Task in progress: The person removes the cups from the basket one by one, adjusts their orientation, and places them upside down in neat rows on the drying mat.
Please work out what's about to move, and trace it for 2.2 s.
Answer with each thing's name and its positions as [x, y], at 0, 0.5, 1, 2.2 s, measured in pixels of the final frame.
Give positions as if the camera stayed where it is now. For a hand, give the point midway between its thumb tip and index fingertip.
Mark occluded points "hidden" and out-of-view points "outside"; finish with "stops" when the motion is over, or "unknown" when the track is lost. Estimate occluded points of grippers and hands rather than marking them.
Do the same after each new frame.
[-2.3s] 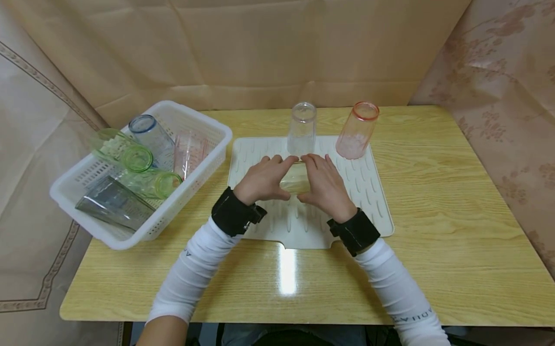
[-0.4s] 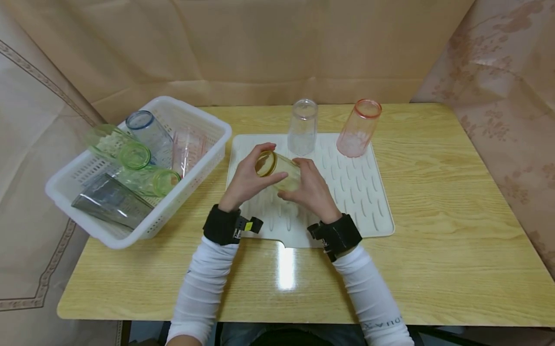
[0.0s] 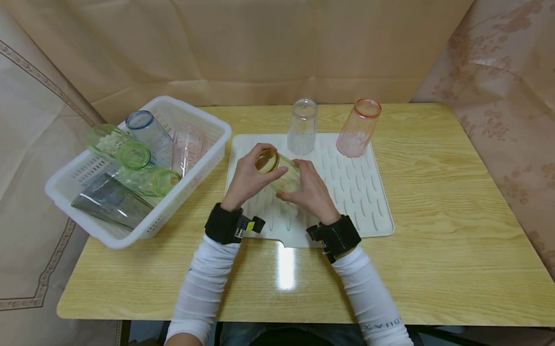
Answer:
yellow translucent cup: [281, 170] [281, 167] [273, 162] [249, 137]
left hand: [282, 160] [285, 156] [274, 147] [254, 119]
right hand: [285, 178] [285, 175] [297, 178] [314, 184]

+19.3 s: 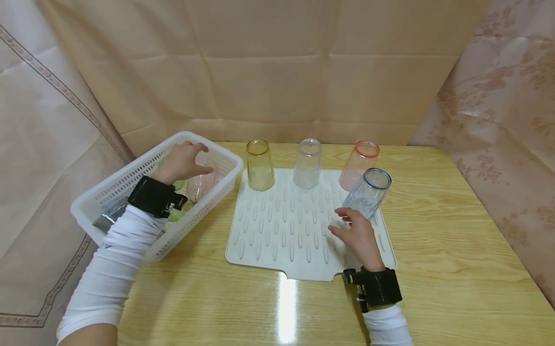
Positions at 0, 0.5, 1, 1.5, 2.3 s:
green translucent cup: [177, 185] [177, 185] [177, 185] [177, 178] [177, 171]
left hand: [211, 161] [191, 164] [192, 169] [188, 174] [182, 163]

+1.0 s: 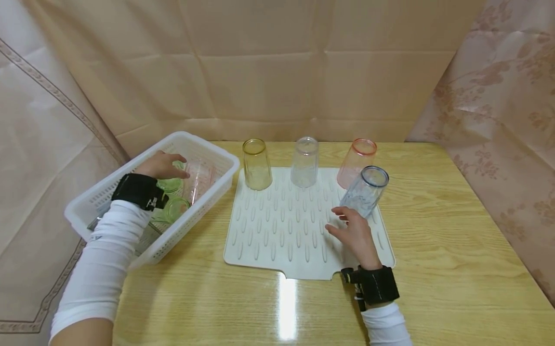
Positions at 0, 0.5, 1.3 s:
left hand: [187, 170] [183, 175] [177, 164]

